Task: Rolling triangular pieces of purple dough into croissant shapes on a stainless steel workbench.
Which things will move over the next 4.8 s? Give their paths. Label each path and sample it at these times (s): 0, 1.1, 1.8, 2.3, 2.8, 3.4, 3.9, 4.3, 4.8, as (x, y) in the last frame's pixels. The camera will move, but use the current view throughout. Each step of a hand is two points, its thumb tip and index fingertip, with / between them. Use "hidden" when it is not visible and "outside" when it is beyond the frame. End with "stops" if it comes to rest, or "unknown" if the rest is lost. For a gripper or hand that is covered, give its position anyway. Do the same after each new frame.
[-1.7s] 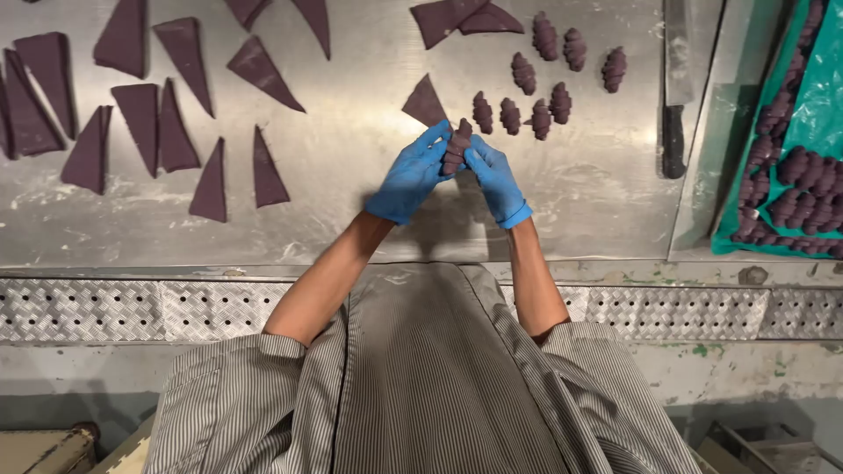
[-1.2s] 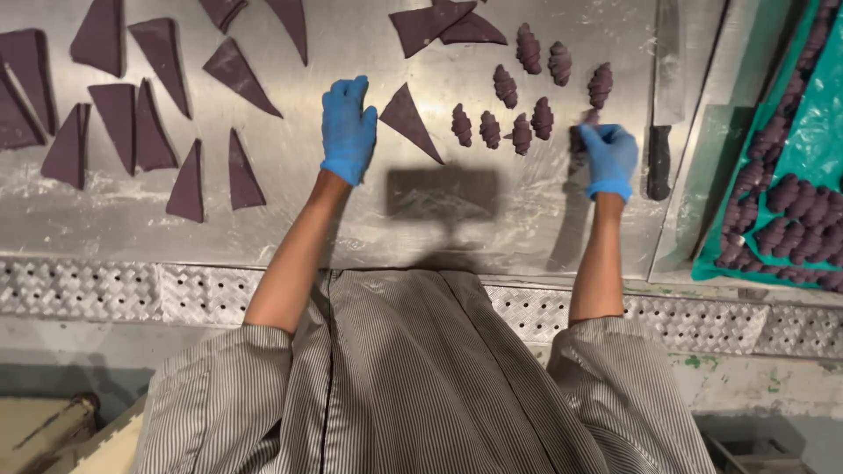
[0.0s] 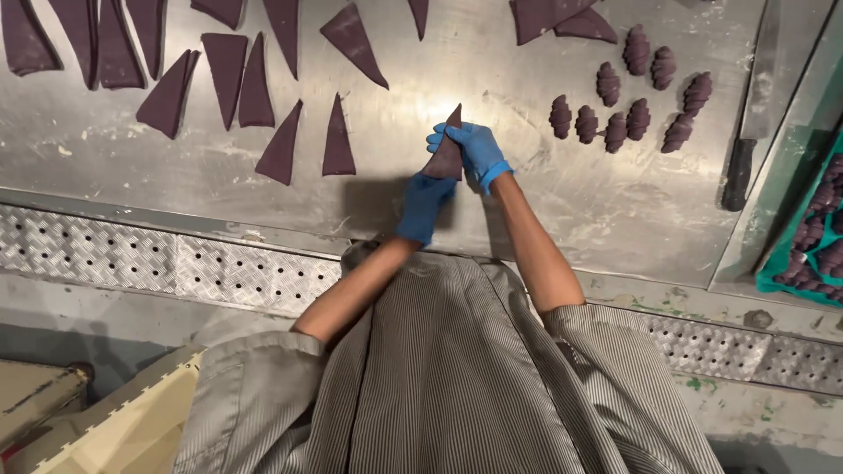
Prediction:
purple dough piece: (447, 154) (424, 98) (427, 112) (439, 119) stops
left hand: (446, 183)/(445, 176) (483, 219)/(473, 167) (439, 185)/(440, 160) (429, 162)/(434, 156) (448, 145)/(438, 140) (442, 167)/(444, 152) (454, 152)/(445, 149) (456, 159)/(452, 149) (460, 147)/(456, 138)
right hand: (450, 127)/(437, 128) (443, 62)/(431, 71) (475, 165)/(476, 144) (479, 160)/(477, 150) (468, 151)/(473, 142) (469, 167)/(470, 150) (466, 151)/(474, 143) (464, 154)/(465, 144) (461, 149)/(463, 136)

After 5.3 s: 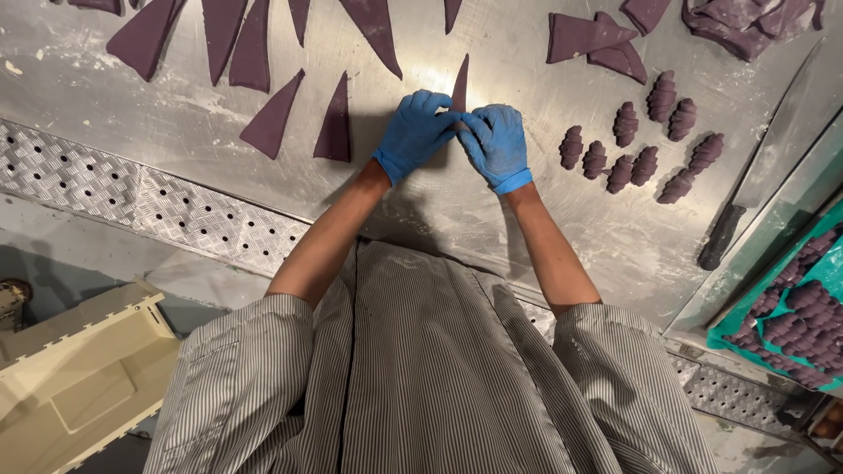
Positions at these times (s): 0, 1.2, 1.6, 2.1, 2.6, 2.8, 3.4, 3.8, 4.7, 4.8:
purple dough piece: (458, 111) (488, 117) (493, 123) (497, 135) (524, 133) (537, 145) (636, 166) (700, 181) stops
purple dough piece: (580, 37) (580, 37) (580, 37) (580, 37) (580, 37) (580, 37) outside outside (645, 119) (624, 119)
left hand: (459, 132)/(457, 115) (463, 119)/(479, 111) (469, 129)/(483, 124) (469, 130)/(485, 118) (479, 123)/(502, 119) (481, 139)/(495, 125) (480, 26)/outside (491, 29)/(484, 15) (512, 131)/(519, 125) (507, 133)/(511, 130)
right hand: (458, 131)/(463, 118) (485, 122)/(496, 73) (485, 129)/(500, 83) (491, 134)/(507, 92) (499, 140)/(510, 105) (504, 155)/(496, 141) (599, 165)/(606, 179) (558, 191)/(566, 190) (520, 136)/(512, 130) (515, 134)/(506, 135)

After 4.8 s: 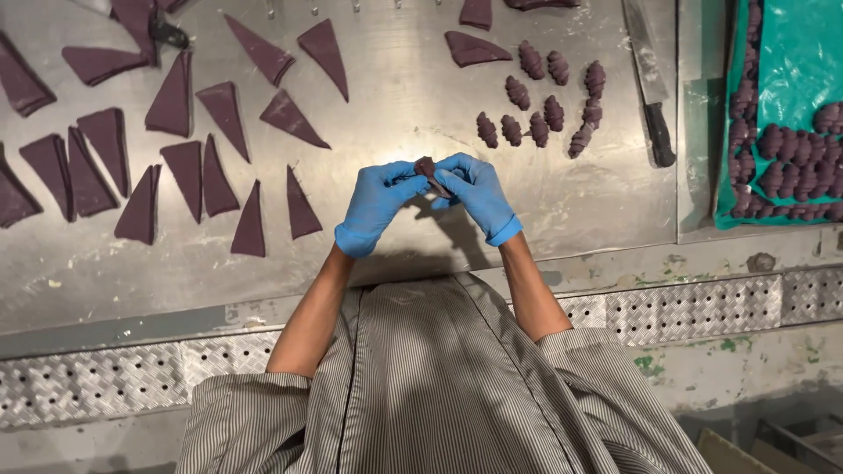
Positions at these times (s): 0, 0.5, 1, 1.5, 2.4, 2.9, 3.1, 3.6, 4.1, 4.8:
purple dough piece: (427, 171) (413, 182) (409, 184) (403, 184) (340, 187) (403, 201) (409, 194) (398, 200) (389, 184) (381, 154)
purple dough triangle: hidden hidden hidden (425, 180) (472, 52) stops
left hand: (425, 181)/(430, 175) (423, 192)/(426, 172) (419, 194)/(427, 174) (415, 180)/(416, 173) (366, 183)/(366, 163) (410, 203)/(407, 183) (412, 206)/(413, 194) (404, 218)/(393, 225) (446, 243)/(423, 197) (450, 243)/(434, 197)
right hand: (440, 173)/(437, 176) (440, 179)/(433, 179) (431, 191)/(434, 180) (449, 169)/(442, 170) (441, 119)/(437, 137) (421, 178)/(407, 177) (424, 173)/(415, 165) (412, 168)/(407, 168) (405, 160)/(402, 161) (396, 79)/(391, 87)

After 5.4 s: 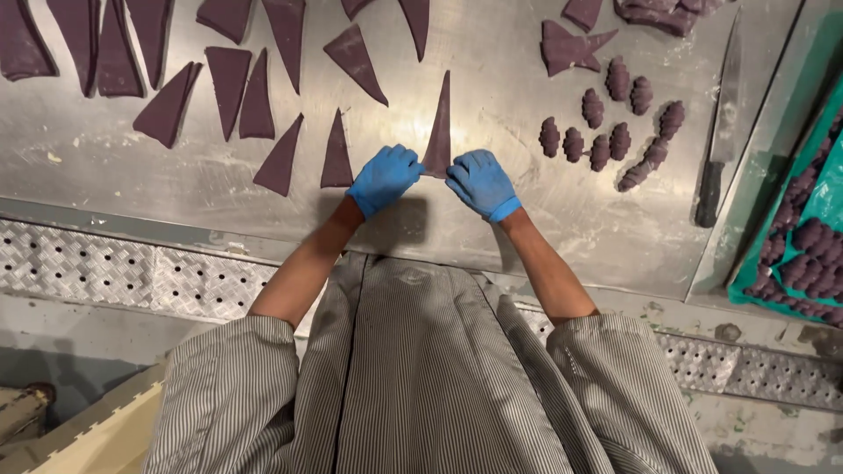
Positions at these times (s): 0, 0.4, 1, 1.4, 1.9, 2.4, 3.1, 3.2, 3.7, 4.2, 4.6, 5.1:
left hand: (412, 178)/(418, 169) (406, 173)/(414, 173) (428, 159)/(428, 145) (418, 173)/(428, 157) (431, 166)/(420, 159) (435, 167)/(428, 153) (438, 172)/(437, 157) (437, 164)/(435, 156) (436, 162)/(440, 142) (440, 160)/(443, 132) (445, 138)/(443, 118) (442, 125)/(453, 118)
right hand: (448, 183)/(451, 171) (446, 181)/(447, 174) (445, 158)/(453, 154) (450, 180)/(451, 161) (441, 166)/(453, 162) (444, 169)/(459, 161) (442, 170)/(447, 160) (440, 172)/(444, 156) (443, 161)/(444, 147) (439, 161)/(444, 145) (458, 133)/(478, 97) (454, 132)/(462, 88)

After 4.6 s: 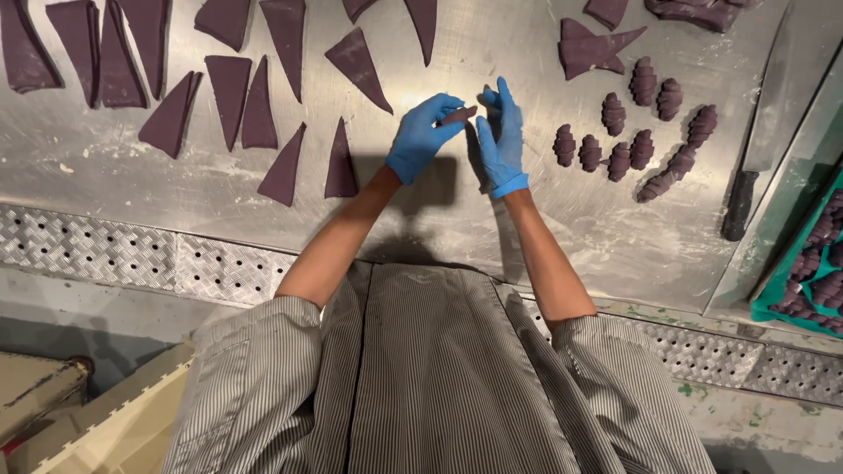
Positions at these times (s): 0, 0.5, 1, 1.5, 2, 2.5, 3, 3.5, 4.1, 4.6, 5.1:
purple dough piece: (457, 117) (464, 109) (464, 122) (467, 125) (508, 124) (549, 100) (543, 105) (625, 75) stops
purple dough triangle: (589, 49) (589, 49) (589, 49) (589, 49) (589, 49) (589, 49) (614, 16) (617, 102) (534, 161) (519, 169) (522, 133)
left hand: (464, 122)/(463, 101) (461, 107)/(474, 100) (461, 124)/(477, 106) (457, 115)/(478, 102) (485, 122)/(490, 100) (501, 83)/(499, 53) (523, 78)/(521, 72) (528, 162)/(546, 130) (493, 166)/(505, 156) (496, 180)/(500, 166) (470, 205)/(451, 174)
right hand: (478, 116)/(501, 78) (474, 115)/(484, 68) (481, 131)/(491, 85) (483, 135)/(489, 97) (507, 141)/(500, 139) (525, 124)/(541, 121) (526, 131)/(534, 127) (547, 103)/(523, 98) (518, 152)/(525, 114) (506, 146)/(493, 148) (487, 114)/(479, 111)

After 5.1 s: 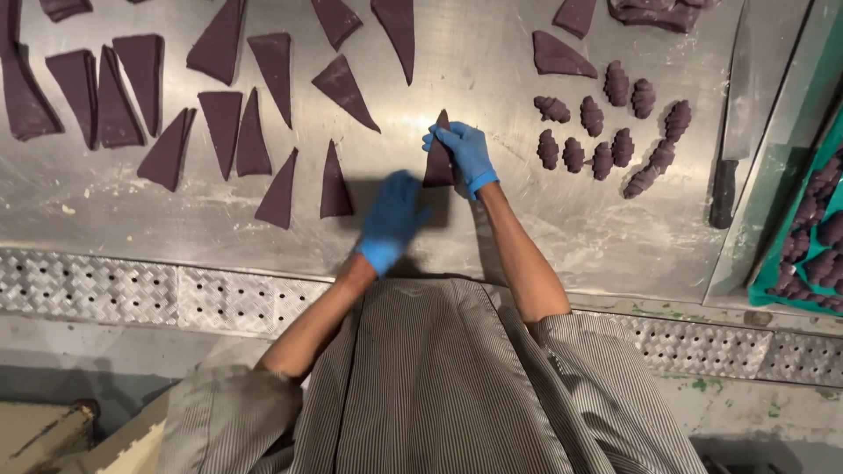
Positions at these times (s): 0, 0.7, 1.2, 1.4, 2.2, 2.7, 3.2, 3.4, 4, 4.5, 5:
purple dough triangle: (439, 158) (429, 127) (424, 126) (427, 133) (423, 129) stops
left hand: (432, 219)/(411, 190) (467, 222)/(450, 171) (470, 225)/(457, 176) (455, 204)/(448, 157) (415, 169)/(422, 163) (435, 150)/(434, 133) (436, 170)/(430, 154) (447, 163)/(424, 155) (438, 161)/(433, 152) (452, 151)/(441, 133) (450, 135)/(440, 119)
right hand: (439, 130)/(432, 128) (437, 95)/(430, 97) (442, 49)/(432, 55) (452, 111)/(457, 89) (453, 169)/(455, 162) (454, 150)/(452, 143) (448, 170)/(451, 152) (446, 160)/(454, 152) (446, 159)/(450, 145) (445, 154)/(450, 141) (446, 146)/(448, 123)

